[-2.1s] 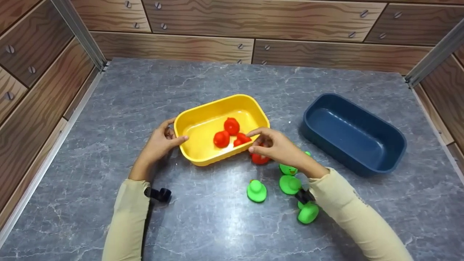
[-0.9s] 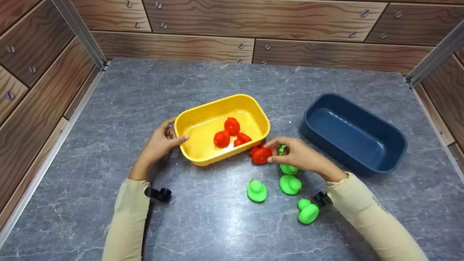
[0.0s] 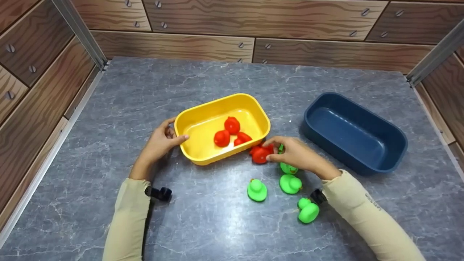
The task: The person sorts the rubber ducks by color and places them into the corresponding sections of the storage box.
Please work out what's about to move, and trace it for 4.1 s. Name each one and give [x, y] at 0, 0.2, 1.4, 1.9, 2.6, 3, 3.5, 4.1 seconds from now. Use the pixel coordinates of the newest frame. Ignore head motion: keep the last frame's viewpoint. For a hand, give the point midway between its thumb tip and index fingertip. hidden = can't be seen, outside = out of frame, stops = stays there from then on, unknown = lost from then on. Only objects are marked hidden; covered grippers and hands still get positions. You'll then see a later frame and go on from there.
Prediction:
red rubber duck: [260, 154] [260, 154] [260, 155] [260, 155] [271, 147] [280, 136] [279, 129] [275, 119]
right hand: [270, 156] [270, 156] [268, 156] [270, 157] [282, 150] [291, 141] [291, 135] [287, 126]

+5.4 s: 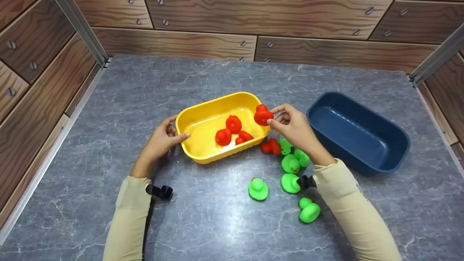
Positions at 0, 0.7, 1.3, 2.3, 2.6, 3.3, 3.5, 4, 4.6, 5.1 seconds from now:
red rubber duck: [263, 115] [255, 131] stops
red rubber duck: [271, 147] [271, 147] [271, 147] [271, 147] [271, 147] [271, 148] [270, 148] [271, 146] [272, 143] [271, 138]
right hand: [275, 122] [273, 130] [278, 142] [279, 150] [278, 151] [278, 152] [278, 153] [278, 152] [278, 148] [278, 143]

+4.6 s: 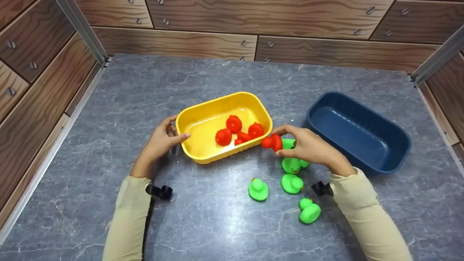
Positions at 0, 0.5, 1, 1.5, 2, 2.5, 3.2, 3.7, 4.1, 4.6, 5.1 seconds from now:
red rubber duck: [273, 143] [271, 138] [267, 129] [265, 116] [261, 113] [257, 108] [252, 106] [242, 108] stops
left hand: [194, 129] [194, 129] [194, 129] [194, 129] [194, 129] [194, 129] [194, 129] [194, 129] [194, 129] [191, 125] [190, 120]
right hand: [279, 148] [278, 143] [273, 134] [272, 123] [267, 119] [264, 114] [260, 112] [265, 112] [270, 116] [284, 120] [301, 125]

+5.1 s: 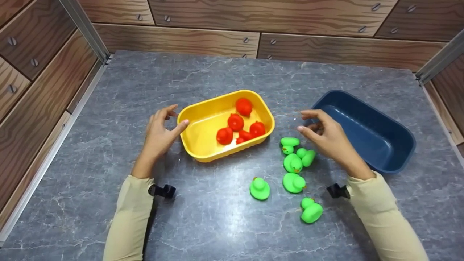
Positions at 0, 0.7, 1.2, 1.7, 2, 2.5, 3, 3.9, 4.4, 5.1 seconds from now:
green rubber duck: [260, 188] [260, 188] [260, 188] [260, 188] [260, 188] [260, 188] [260, 188] [261, 189] [262, 188] [275, 172]
left hand: [191, 118] [226, 133] [252, 155] [261, 168] [266, 173] [267, 177] [268, 180] [266, 187] [266, 187] [278, 172]
right hand: [304, 124] [328, 135] [361, 137] [389, 142] [404, 150] [406, 157] [404, 157] stops

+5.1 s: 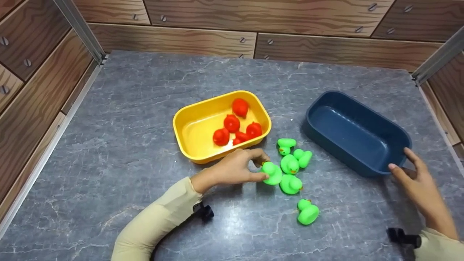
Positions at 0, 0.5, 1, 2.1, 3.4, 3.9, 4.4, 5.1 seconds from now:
green rubber duck: [271, 173] [286, 162] [298, 148] [335, 127] [312, 120] stops
left hand: [274, 173] [287, 163] [301, 150] [337, 131] [337, 119] [331, 124] [329, 132] [311, 157]

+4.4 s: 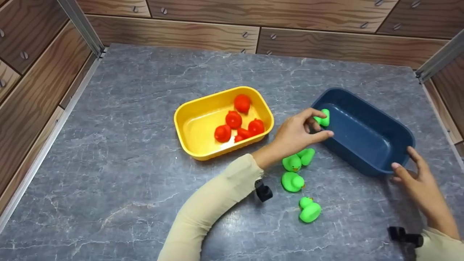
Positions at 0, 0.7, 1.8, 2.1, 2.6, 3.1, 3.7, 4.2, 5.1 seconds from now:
green rubber duck: [293, 182] [293, 182] [293, 182] [293, 182] [293, 182] [293, 183] [293, 184] [294, 185] [304, 175]
left hand: [333, 130] [314, 154] [299, 183] [298, 184] [298, 183] [299, 184] [296, 185] [295, 187] [306, 178]

